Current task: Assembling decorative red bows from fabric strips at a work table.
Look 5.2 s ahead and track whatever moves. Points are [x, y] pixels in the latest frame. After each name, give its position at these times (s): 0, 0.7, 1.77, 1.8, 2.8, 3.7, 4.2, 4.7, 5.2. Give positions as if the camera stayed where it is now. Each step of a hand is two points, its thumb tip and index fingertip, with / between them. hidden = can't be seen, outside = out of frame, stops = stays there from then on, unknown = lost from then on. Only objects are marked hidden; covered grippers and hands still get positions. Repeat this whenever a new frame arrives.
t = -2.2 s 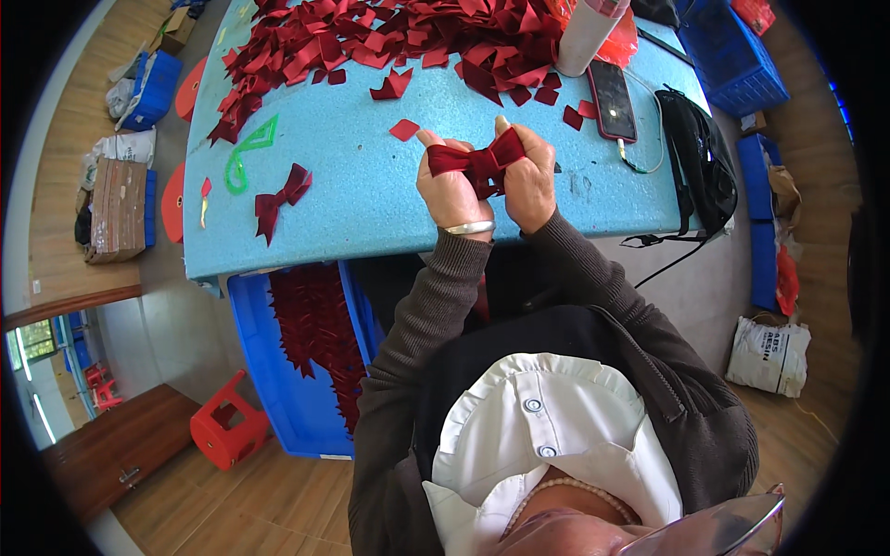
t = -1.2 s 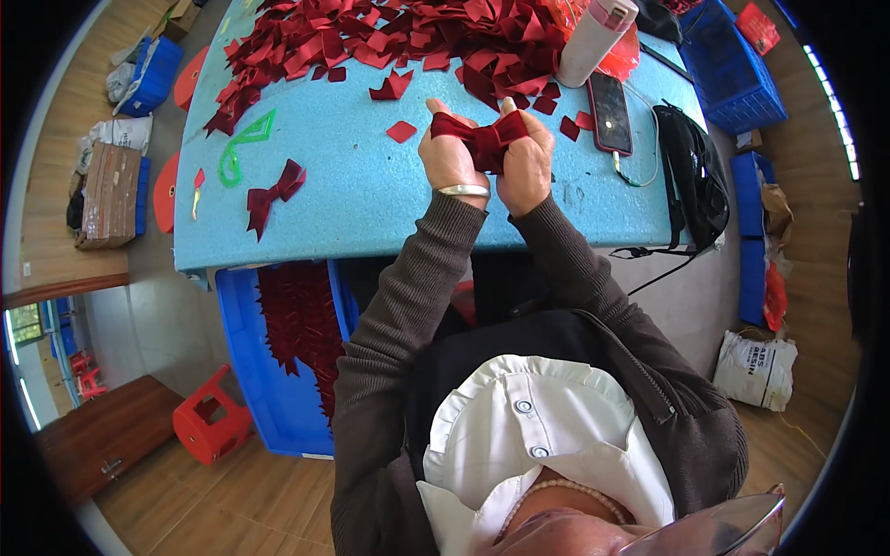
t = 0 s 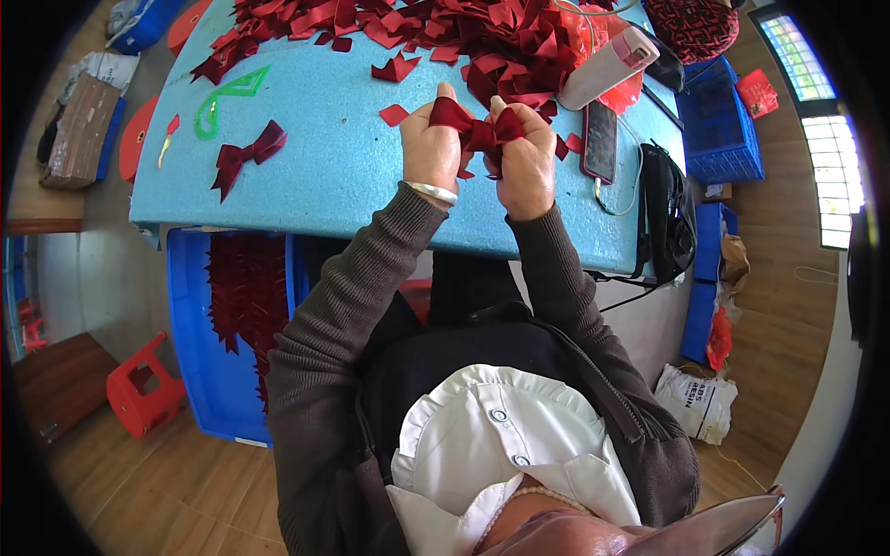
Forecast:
dark red velvet bow: [480, 133] [505, 122] [555, 122] [556, 122] hidden hidden hidden hidden hidden
left hand: [444, 84]/[469, 119] [452, 75]/[490, 104] [509, 64]/[532, 107] [507, 64]/[533, 107] unknown
right hand: [500, 100]/[490, 121] [546, 90]/[518, 124] [589, 94]/[571, 126] [589, 94]/[571, 125] unknown

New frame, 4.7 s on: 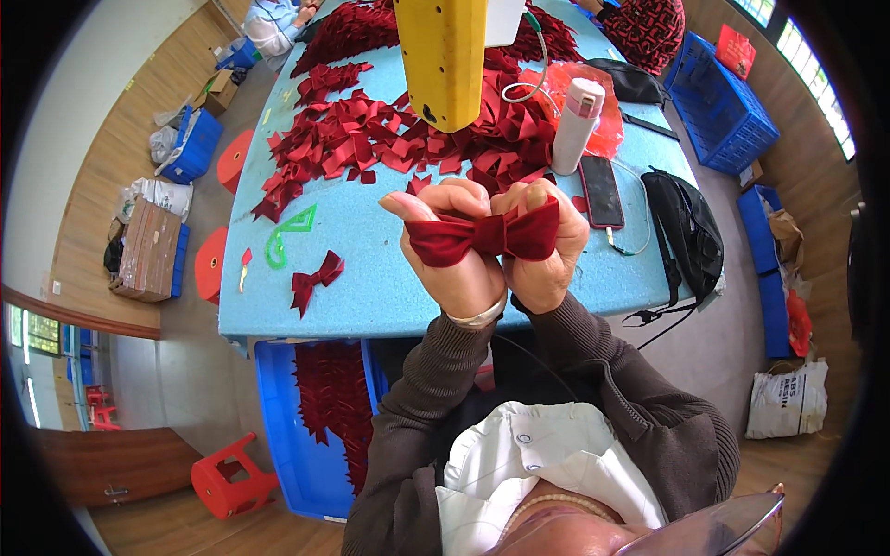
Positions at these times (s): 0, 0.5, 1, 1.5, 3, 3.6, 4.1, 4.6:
dark red velvet bow: [488, 235] [470, 227] [459, 226] [465, 210] [512, 254] [494, 254] [496, 253] [486, 252]
left hand: [384, 202]/[467, 213] [375, 196]/[452, 208] [372, 191]/[433, 212] [393, 186]/[436, 201] [514, 268]/[505, 239] [497, 265]/[488, 246] [494, 261]/[486, 245] [483, 257]/[476, 246]
right hand: [523, 195]/[518, 222] [498, 197]/[498, 218] [482, 193]/[487, 217] [492, 175]/[483, 201] [522, 221]/[517, 236] [515, 250]/[513, 255] [513, 247]/[511, 253] [500, 258]/[500, 258]

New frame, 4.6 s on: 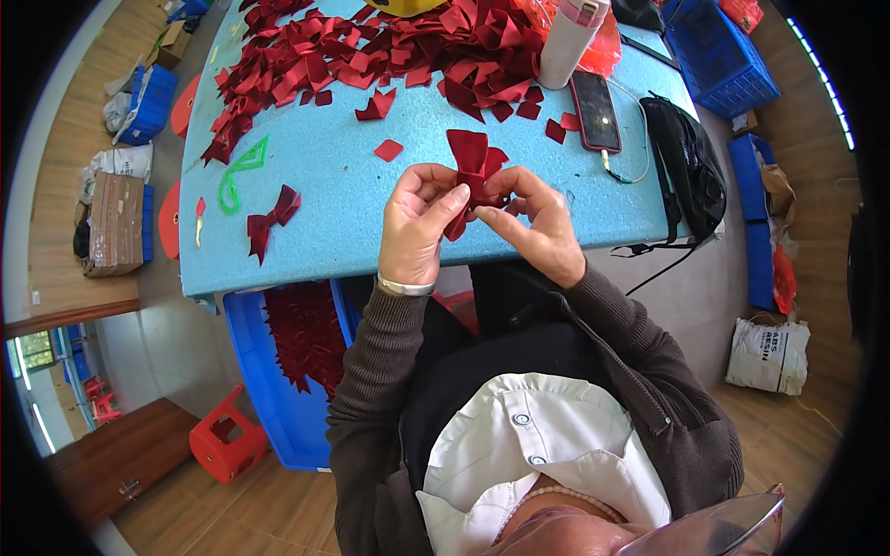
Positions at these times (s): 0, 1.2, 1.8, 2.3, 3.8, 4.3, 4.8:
dark red velvet bow: [470, 185] [444, 195] [437, 199] [445, 205] [426, 209] [421, 225] [417, 222]
left hand: [464, 193]/[452, 174] [443, 207]/[426, 178] [439, 213]/[423, 179] [443, 222]/[424, 191] [419, 222]/[428, 195] [411, 235]/[422, 210] [409, 234]/[419, 209]
right hand: [494, 196]/[494, 195] [463, 210]/[458, 209] [455, 213]/[451, 214] [477, 197]/[475, 184] [456, 203]/[453, 195] [443, 217]/[438, 211] [432, 216]/[431, 204]

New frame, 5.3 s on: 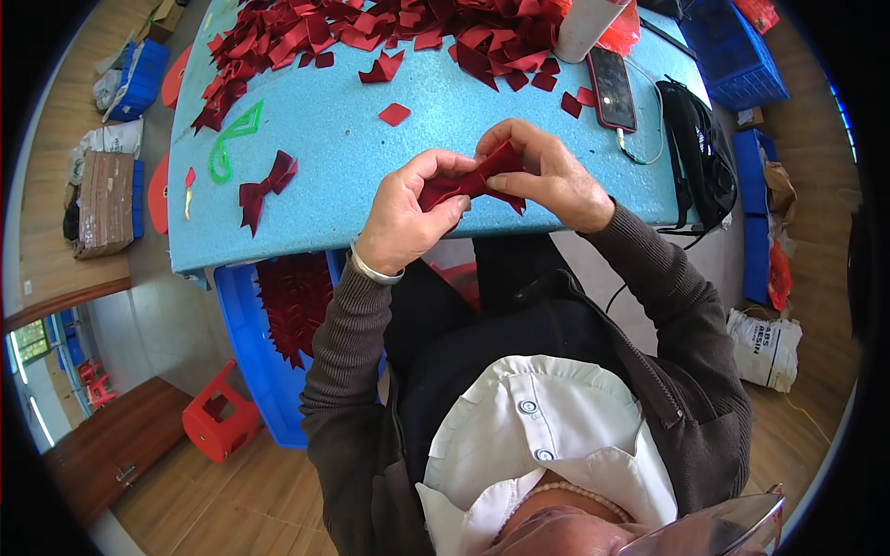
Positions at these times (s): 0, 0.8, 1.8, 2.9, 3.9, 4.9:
dark red velvet bow: [473, 182] [477, 205] [457, 206] [431, 266] [418, 229] [425, 196]
left hand: [467, 198]/[474, 165] [458, 208]/[456, 200] [443, 207]/[431, 198] [400, 257]/[401, 239] [396, 228]/[381, 216] [429, 207]/[424, 200]
right hand: [497, 179]/[489, 156] [498, 215]/[484, 201] [476, 208]/[474, 196] [450, 265]/[447, 259] [455, 212]/[452, 191] [450, 173]/[450, 167]

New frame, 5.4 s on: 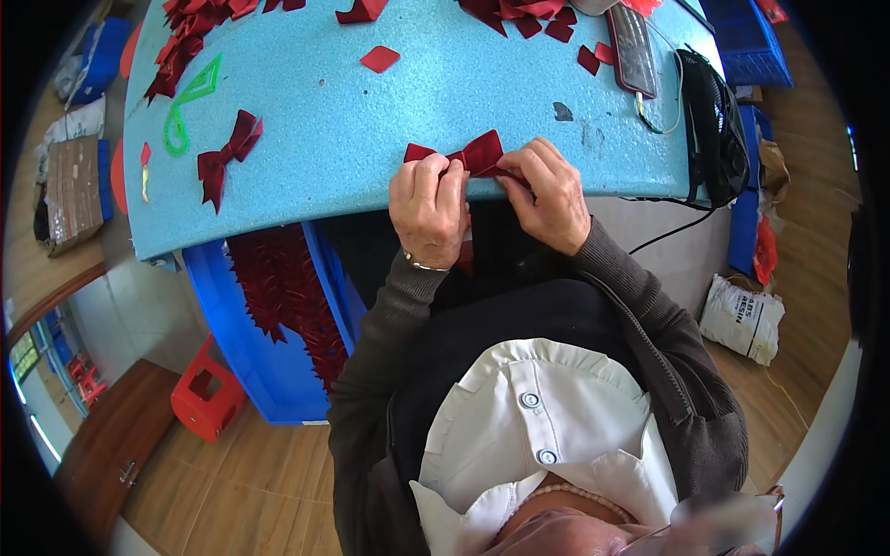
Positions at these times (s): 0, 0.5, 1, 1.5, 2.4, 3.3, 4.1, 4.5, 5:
dark red velvet bow: [458, 163] [462, 171] [466, 174] [460, 179] [429, 187] [422, 174] [427, 154] [362, 172] [381, 191]
left hand: [463, 172]/[458, 164] [464, 179]/[462, 172] [463, 182]/[462, 176] [458, 186]/[458, 182] [412, 227]/[390, 211] [400, 190]/[396, 179] [429, 177]/[430, 159] [327, 177]/[305, 160] [347, 190]/[334, 189]
right hand: [510, 181]/[509, 159] [516, 196]/[508, 185] [515, 189]/[512, 175] [514, 203]/[500, 190] [474, 213]/[448, 181] [464, 201]/[436, 166] [460, 123]/[461, 115] [413, 137]/[410, 113] [415, 164]/[411, 133]

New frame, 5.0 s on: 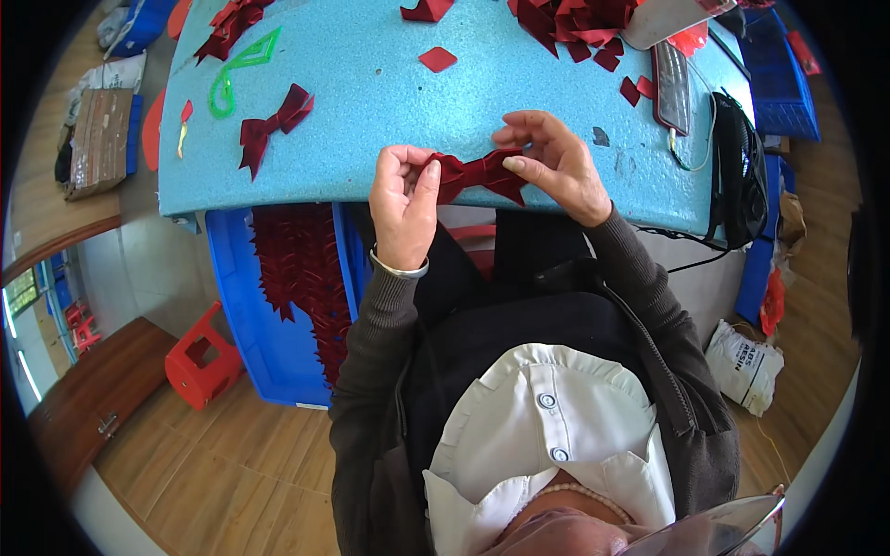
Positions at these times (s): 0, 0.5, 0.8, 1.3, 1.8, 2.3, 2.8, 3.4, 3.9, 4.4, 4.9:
dark red velvet bow: [473, 172] [528, 200] [543, 199] [532, 209] [509, 217] [509, 212] [531, 215] [520, 219] [531, 219] [540, 215] [529, 212]
left hand: [439, 165]/[427, 162] [515, 202]/[503, 184] [517, 196]/[507, 181] [502, 218]/[503, 198] [492, 228]/[490, 205] [496, 220]/[498, 207] [512, 222]/[515, 204] [499, 214]/[508, 212] [507, 208]/[510, 195] [513, 214]/[521, 202] [503, 214]/[508, 202]
right hand: [510, 154]/[509, 126] [541, 211]/[534, 190] [552, 211]/[549, 194] [541, 220]/[538, 203] [519, 228]/[516, 213] [518, 222]/[515, 207] [551, 213]/[547, 198] [548, 223]/[550, 215] [560, 227]/[560, 219] [561, 213]/[569, 207] [550, 209]/[558, 202]

